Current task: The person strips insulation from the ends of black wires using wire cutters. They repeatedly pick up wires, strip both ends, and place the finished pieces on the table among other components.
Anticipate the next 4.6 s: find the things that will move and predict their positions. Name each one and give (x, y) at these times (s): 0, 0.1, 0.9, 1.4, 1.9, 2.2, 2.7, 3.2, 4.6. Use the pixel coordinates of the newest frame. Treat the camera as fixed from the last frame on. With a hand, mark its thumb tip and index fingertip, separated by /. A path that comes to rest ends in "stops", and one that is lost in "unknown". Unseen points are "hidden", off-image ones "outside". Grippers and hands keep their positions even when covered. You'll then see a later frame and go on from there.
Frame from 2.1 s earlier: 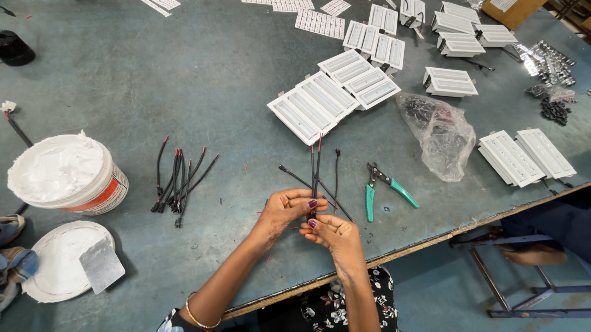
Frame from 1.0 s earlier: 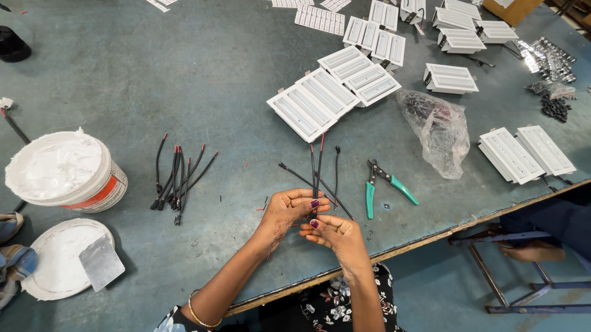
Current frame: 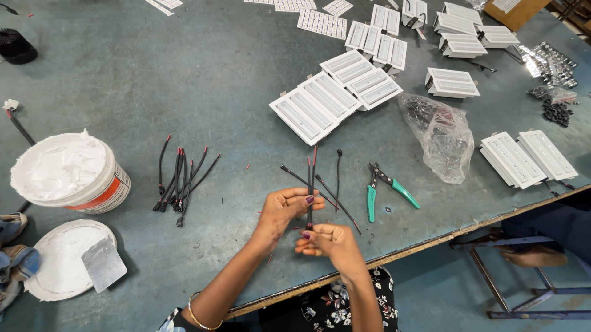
green-handled wire cutters: (382, 184) (382, 184) (382, 184) (382, 184) (382, 184) (382, 184) (382, 184) (382, 184) (331, 271)
black wire with connector: (311, 190) (305, 195) (292, 209) (293, 209) (289, 213) (274, 216) (258, 215) (292, 207) (289, 244)
black wire with connector: (308, 193) (304, 198) (291, 210) (293, 211) (290, 214) (275, 218) (294, 207) stops
left hand: (309, 199)/(316, 193) (303, 194)/(311, 188) (286, 178)/(295, 174) (288, 179)/(297, 175) (284, 181)/(294, 178) (264, 172)/(273, 173) (267, 171)/(275, 176) (313, 208)/(311, 216) (315, 237)/(323, 243)
right hand: (309, 233)/(301, 233) (305, 237)/(298, 240) (297, 249)/(290, 253) (297, 250)/(292, 254) (296, 252)/(292, 256) (295, 259)/(293, 264) (339, 217)/(349, 207) (370, 201)/(402, 183) (336, 306)/(324, 269)

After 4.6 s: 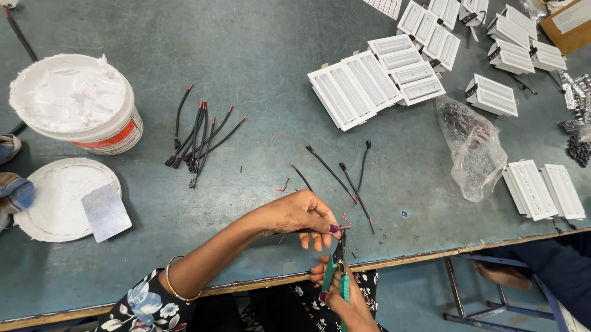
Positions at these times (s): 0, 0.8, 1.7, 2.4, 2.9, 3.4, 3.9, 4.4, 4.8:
black wire with connector: (300, 230) (287, 236) (289, 244) (289, 239) stops
left hand: (329, 229)/(335, 236) (324, 240)/(326, 246) (327, 232)/(325, 245) (329, 244)/(328, 249) (328, 245)/(327, 250) (322, 246)/(324, 249) stops
right hand: (331, 297)/(323, 258) (330, 308)/(324, 266) (338, 306)/(324, 279) (337, 303)/(324, 276) (333, 306)/(322, 270) (329, 306)/(320, 272) (331, 310)/(318, 276) (336, 305)/(320, 284) (338, 302)/(326, 288)

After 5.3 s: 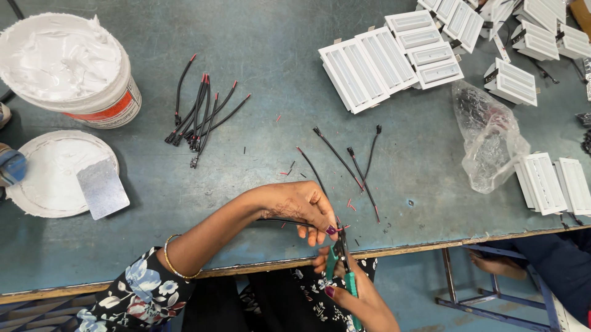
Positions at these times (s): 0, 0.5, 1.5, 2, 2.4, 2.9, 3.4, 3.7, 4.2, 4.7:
green-handled wire cutters: (341, 263) (349, 260) (349, 258) (350, 258) (350, 258) (352, 252) (352, 249) (352, 247) stops
black wire with connector: (292, 221) (305, 218) (306, 220) (306, 219) (308, 219) (310, 216) (312, 215) (313, 214) (323, 211) (331, 207)
left hand: (328, 231)/(332, 237) (336, 223)/(338, 229) (336, 232)/(335, 236) (334, 228)/(336, 234) (337, 229)/(337, 234) (338, 222)/(341, 229) (340, 217)/(340, 228) (342, 216)/(340, 225) (344, 209)/(344, 211) (346, 209)/(344, 210)
right hand: (332, 292)/(324, 251) (334, 280)/(338, 243) (340, 284)/(335, 268) (341, 283)/(332, 245) (340, 285)/(332, 257) (340, 278)/(335, 255) (341, 273)/(335, 255) (340, 265)/(338, 258) (342, 263)/(334, 237) (345, 263)/(332, 244)

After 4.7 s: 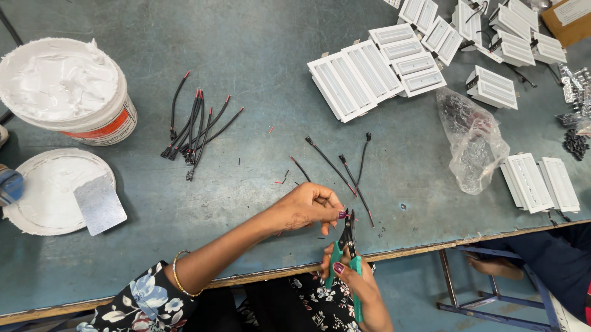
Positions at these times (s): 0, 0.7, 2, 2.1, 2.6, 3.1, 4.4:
green-handled wire cutters: (346, 250) (348, 247) (348, 245) (350, 245) (352, 245) (340, 244) (362, 232)
black wire with connector: (325, 214) (328, 211) (325, 205) (325, 204) (325, 204) (309, 213) (289, 213)
left hand: (340, 216)/(338, 216) (345, 219)/(344, 219) (342, 209)/(341, 210) (343, 211)/(341, 212) (343, 210)/(343, 210) (326, 206)/(329, 206) (311, 198)/(315, 196)
right hand: (341, 268)/(328, 250) (343, 263)/(329, 242) (344, 262)/(330, 243) (344, 263)/(330, 246) (344, 261)/(333, 250) (330, 258)/(325, 250) (342, 254)/(349, 203)

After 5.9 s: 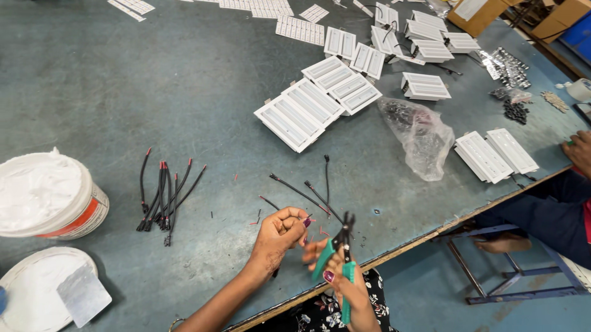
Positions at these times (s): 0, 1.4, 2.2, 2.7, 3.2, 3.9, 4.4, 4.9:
green-handled wire cutters: (341, 253) (320, 264) (325, 262) (332, 257) (322, 265) stops
left hand: (306, 224)/(308, 221) (309, 232)/(309, 229) (304, 231)/(306, 228) (307, 229)/(308, 229) stops
right hand: (329, 278)/(319, 243) (311, 283)/(311, 276) (319, 277)/(312, 274) (323, 277)/(314, 257) (314, 281)/(309, 266) (314, 284)/(312, 271) (314, 278)/(306, 271) (314, 277)/(314, 272)

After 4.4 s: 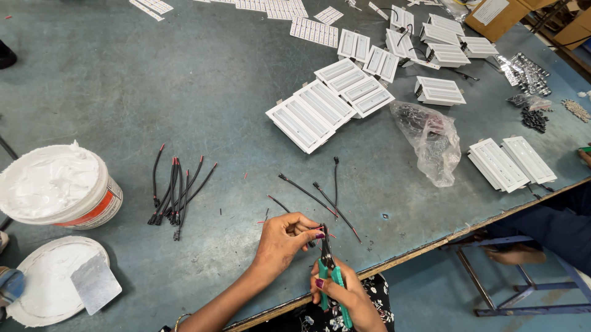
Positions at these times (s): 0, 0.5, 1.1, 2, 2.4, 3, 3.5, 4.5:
green-handled wire cutters: (328, 264) (331, 265) (335, 262) (346, 255) (350, 276) (352, 197) (367, 269) (359, 295)
black wire with connector: (295, 231) (295, 232) (291, 235) (296, 255) (282, 279) (272, 249) (304, 256) (319, 271)
left hand: (318, 232)/(318, 229) (319, 233)/(318, 229) (313, 234)/(317, 232) (316, 266)/(314, 263) (317, 290)/(306, 288) (292, 221)/(294, 221) (327, 251)/(320, 248) (345, 266)/(347, 260)
right hand: (321, 280)/(313, 273) (321, 280)/(321, 274) (328, 280)/(322, 268) (325, 269)/(330, 255) (337, 287)/(351, 258) (337, 204)/(354, 191) (356, 290)/(347, 263) (348, 310)/(357, 284)

